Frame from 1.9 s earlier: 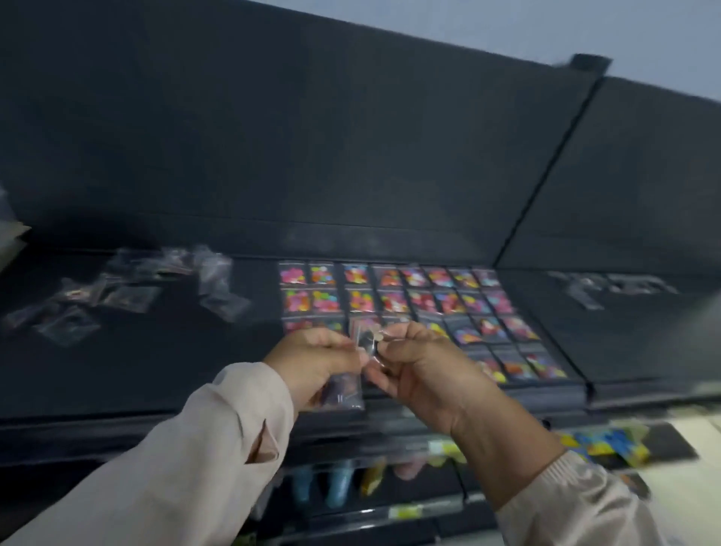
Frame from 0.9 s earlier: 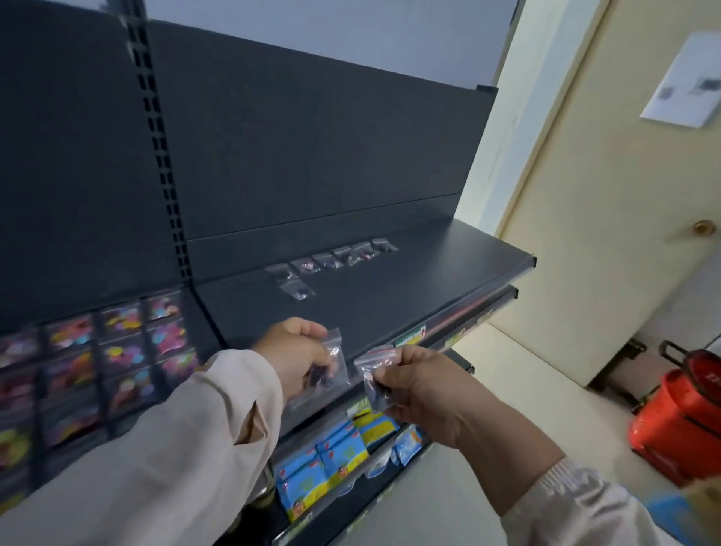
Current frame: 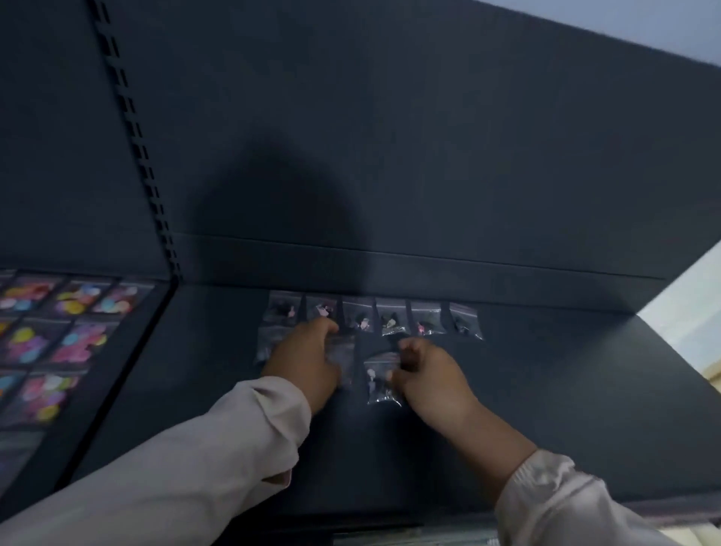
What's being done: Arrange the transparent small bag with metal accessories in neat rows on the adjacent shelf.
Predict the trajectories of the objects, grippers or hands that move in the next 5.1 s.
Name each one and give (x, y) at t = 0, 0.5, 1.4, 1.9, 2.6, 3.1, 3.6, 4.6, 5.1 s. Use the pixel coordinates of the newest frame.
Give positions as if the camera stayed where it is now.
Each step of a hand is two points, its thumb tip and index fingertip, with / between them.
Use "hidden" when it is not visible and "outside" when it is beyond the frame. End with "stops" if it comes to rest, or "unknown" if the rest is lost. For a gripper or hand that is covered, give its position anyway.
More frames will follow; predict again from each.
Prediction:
small clear bag of metal accessories: (340, 359) (338, 357) (324, 342) stops
small clear bag of metal accessories: (383, 379) (372, 365) (359, 345) stops
left hand: (334, 358)/(340, 323) (380, 435)/(357, 356) (345, 417)/(338, 341) (345, 419)/(340, 346) (155, 398)/(124, 356) outside unknown
right hand: (385, 372)/(393, 348) (378, 414)/(376, 387) (365, 393)/(351, 341) (362, 393)/(350, 340) (185, 391)/(182, 326) outside outside outside outside

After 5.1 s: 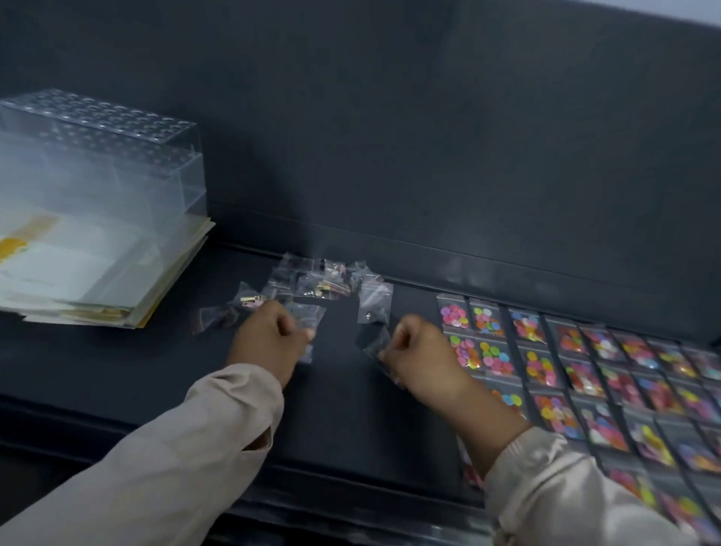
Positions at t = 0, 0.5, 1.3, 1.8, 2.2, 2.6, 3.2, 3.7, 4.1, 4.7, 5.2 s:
small clear bag of metal accessories: (302, 329) (564, 431) outside outside outside outside outside outside hidden hidden hidden
small clear bag of metal accessories: (382, 351) (617, 475) outside outside outside outside outside outside outside stops
left hand: (309, 328)/(290, 333) (599, 430)/(593, 415) outside outside outside outside outside outside outside outside outside
right hand: (382, 349)/(397, 348) (638, 492)/(664, 494) outside outside outside outside outside outside outside outside outside

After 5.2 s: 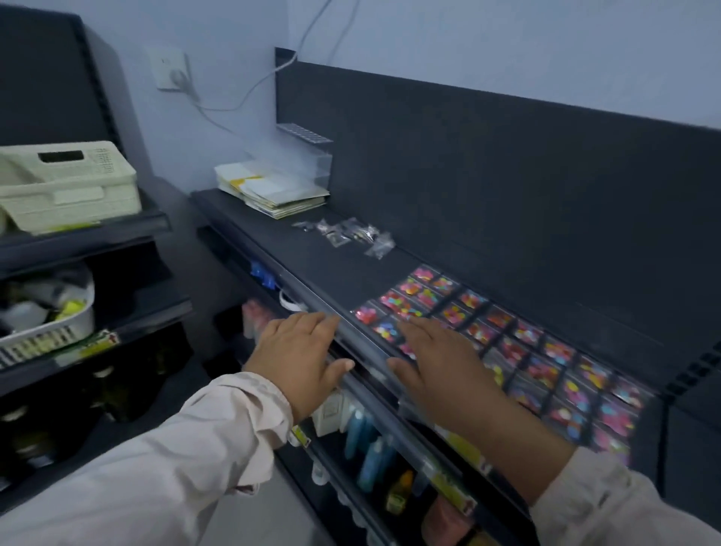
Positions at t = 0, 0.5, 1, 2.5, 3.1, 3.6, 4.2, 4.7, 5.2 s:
small clear bag of metal accessories: (304, 225) (304, 225) (302, 225) (461, 347) outside outside outside outside outside
small clear bag of metal accessories: (337, 238) (337, 238) (337, 237) (485, 367) outside outside outside outside outside
left hand: (355, 351)/(345, 305) (318, 249)/(308, 223) (301, 215)/(288, 225) (466, 337)/(479, 331) outside outside outside outside outside
right hand: (388, 354)/(397, 315) (349, 253)/(360, 237) (339, 225)/(346, 231) (488, 355)/(484, 351) outside outside outside outside outside

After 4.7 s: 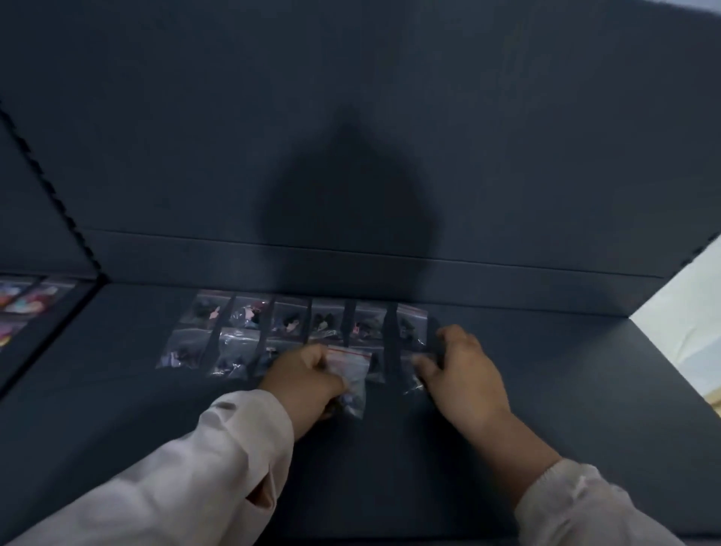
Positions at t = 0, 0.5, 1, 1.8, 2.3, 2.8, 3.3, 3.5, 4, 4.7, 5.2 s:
small clear bag of metal accessories: (347, 381) (363, 376) (347, 369) (321, 369) (295, 366) (166, 411) (130, 404) (122, 402) hidden hidden hidden
small clear bag of metal accessories: (416, 371) (404, 366) (402, 363) (400, 362) (404, 364) stops
left hand: (342, 384)/(349, 374) (355, 379)/(357, 372) (341, 370)/(347, 360) (320, 366)/(324, 353) (291, 368)/(296, 357) (161, 407)/(166, 395) (122, 425)/(160, 392) (110, 425)/(153, 390) outside/(10, 382) unknown
right hand: (419, 354)/(436, 338) (413, 411)/(400, 348) (416, 397)/(400, 337) (399, 366)/(388, 321) (385, 351)/(376, 312) (196, 437)/(198, 373) (114, 475)/(131, 403) (97, 470)/(126, 393) outside/(46, 374) outside outside

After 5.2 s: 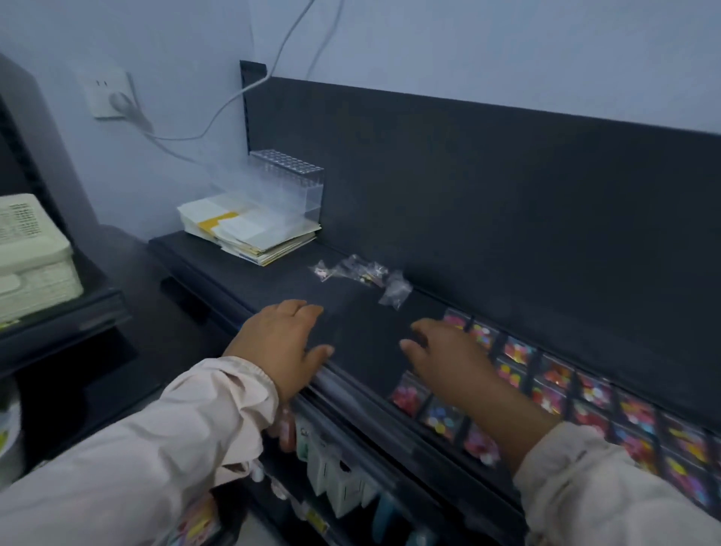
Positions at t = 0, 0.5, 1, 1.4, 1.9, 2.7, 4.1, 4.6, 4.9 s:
small clear bag of pink and metal accessories: (321, 270) (321, 270) (329, 277) (324, 271) (405, 315) outside outside outside outside
small clear bag of metal accessories: (395, 293) (395, 291) (399, 298) (389, 295) (444, 332) hidden outside outside outside
left hand: (334, 339)/(324, 295) (323, 272)/(314, 260) (323, 266)/(334, 261) (319, 264)/(316, 264) (412, 309)/(417, 304) unknown
right hand: (401, 337)/(411, 322) (398, 295)/(401, 302) (394, 297)/(399, 303) (381, 292)/(386, 289) (429, 329)/(437, 320) unknown

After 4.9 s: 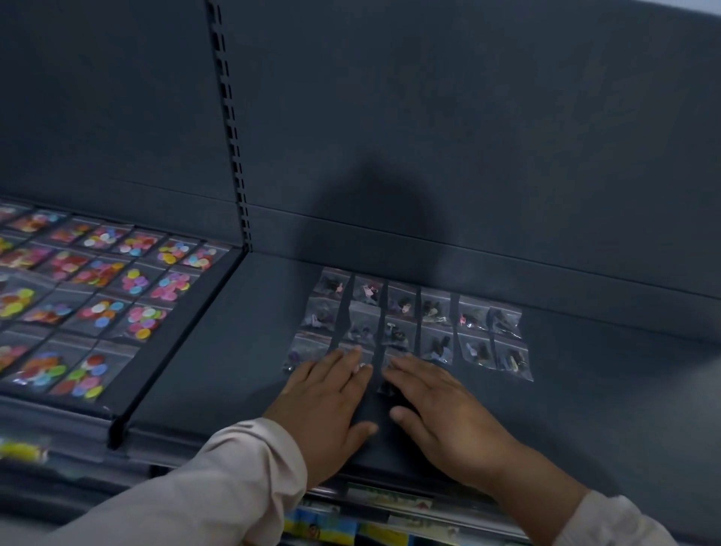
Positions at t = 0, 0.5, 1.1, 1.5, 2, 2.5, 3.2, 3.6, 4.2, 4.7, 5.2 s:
small clear bag of metal accessories: (394, 369) (410, 369) (410, 369) (410, 369) (410, 369) (410, 369) (410, 369) (410, 369) (410, 369) hidden hidden
small clear bag of metal accessories: outside outside outside outside outside outside outside outside (45, 464) (328, 392) (446, 390)
small clear bag of metal accessories: outside outside outside outside outside outside outside outside outside (407, 478) (497, 408)
left hand: (375, 417)/(360, 373) (201, 375)/(191, 335) outside outside outside outside outside outside (16, 484)/(34, 449) (313, 398)/(327, 376) (441, 387)/(452, 375)
right hand: (394, 412)/(378, 360) (227, 371)/(240, 332) outside outside outside outside outside outside outside (384, 469)/(396, 463) (491, 400)/(495, 393)

